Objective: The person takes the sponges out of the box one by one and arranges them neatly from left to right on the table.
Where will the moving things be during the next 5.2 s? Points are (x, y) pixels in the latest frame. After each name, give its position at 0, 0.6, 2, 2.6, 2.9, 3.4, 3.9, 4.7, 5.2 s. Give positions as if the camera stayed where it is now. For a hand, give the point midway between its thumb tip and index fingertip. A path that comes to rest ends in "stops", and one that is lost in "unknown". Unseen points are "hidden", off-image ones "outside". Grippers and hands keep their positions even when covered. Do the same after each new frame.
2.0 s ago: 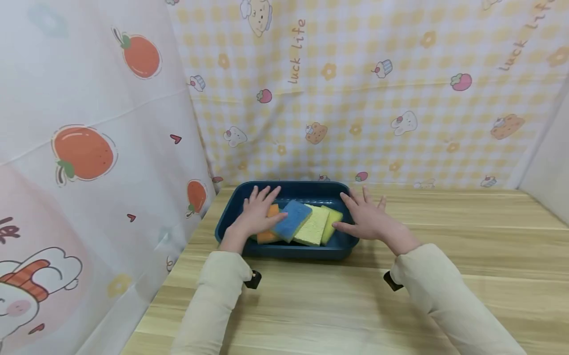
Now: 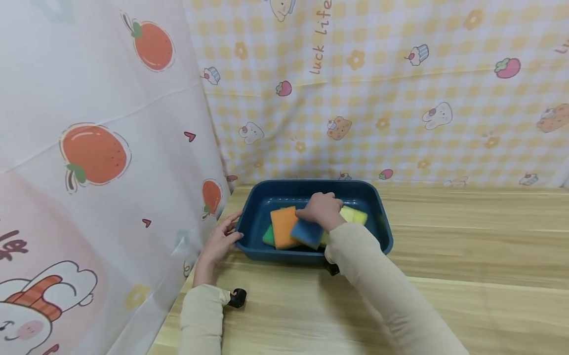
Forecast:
blue sponge: (308, 232) (294, 253) (267, 318) (267, 317) (267, 318) (267, 319) (267, 318) (269, 312) (269, 312)
right hand: (303, 209) (286, 227) (256, 290) (255, 290) (257, 294) (257, 296) (254, 293) (260, 253) (269, 220)

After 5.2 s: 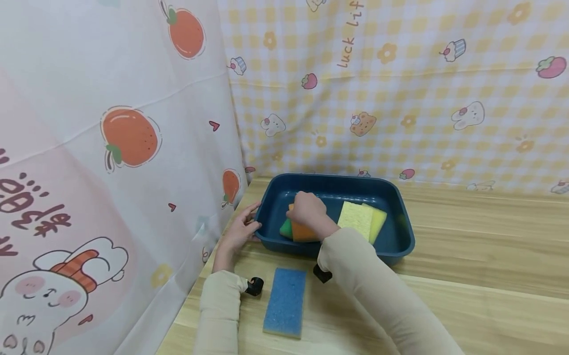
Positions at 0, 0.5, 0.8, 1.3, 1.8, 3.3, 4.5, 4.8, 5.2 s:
orange sponge: (303, 230) (302, 227) (300, 228) (300, 228) (301, 229) (316, 265) (328, 314) stops
right hand: (289, 213) (293, 210) (290, 213) (291, 212) (291, 214) (305, 246) (315, 285) stops

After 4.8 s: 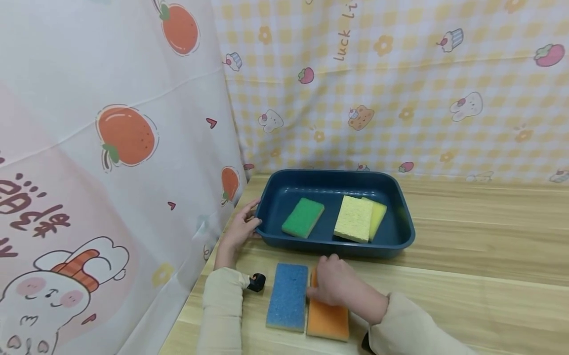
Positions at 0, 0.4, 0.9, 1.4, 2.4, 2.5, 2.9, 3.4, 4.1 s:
right hand: (314, 279) (313, 280) (312, 283) (314, 271) (344, 188) (345, 191) (345, 199) stops

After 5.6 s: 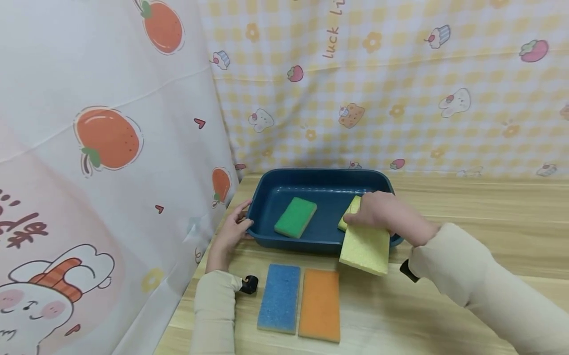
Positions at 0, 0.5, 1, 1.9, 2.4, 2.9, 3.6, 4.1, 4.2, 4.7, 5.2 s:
pale yellow textured sponge: (365, 246) (376, 273) (377, 309) (368, 315) (368, 316) (368, 317) (366, 311) stops
right hand: (356, 220) (362, 242) (358, 273) (349, 280) (348, 285) (348, 285) (353, 269) (357, 219) (356, 209) (356, 187) (357, 196)

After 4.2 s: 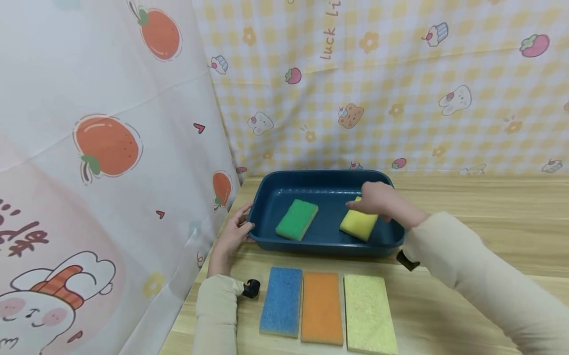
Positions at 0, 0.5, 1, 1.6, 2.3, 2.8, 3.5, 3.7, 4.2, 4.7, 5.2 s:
bright yellow sponge: (359, 220) (359, 220) (359, 220) (358, 220) (358, 219) (363, 213) (388, 223) (395, 231) (417, 251) (434, 275) (439, 292)
right hand: (356, 210) (356, 187) (358, 197) (355, 203) (352, 203) (356, 195) (373, 201) (379, 210) (398, 230) (408, 246) (411, 260)

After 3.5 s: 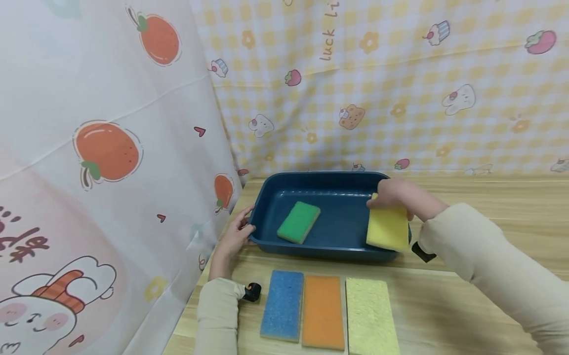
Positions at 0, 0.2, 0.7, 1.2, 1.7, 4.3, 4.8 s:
bright yellow sponge: (388, 226) (395, 235) (417, 255) (435, 280) (441, 298) (426, 332) (423, 329)
right hand: (374, 203) (379, 212) (399, 233) (409, 250) (412, 264) (396, 293) (396, 291)

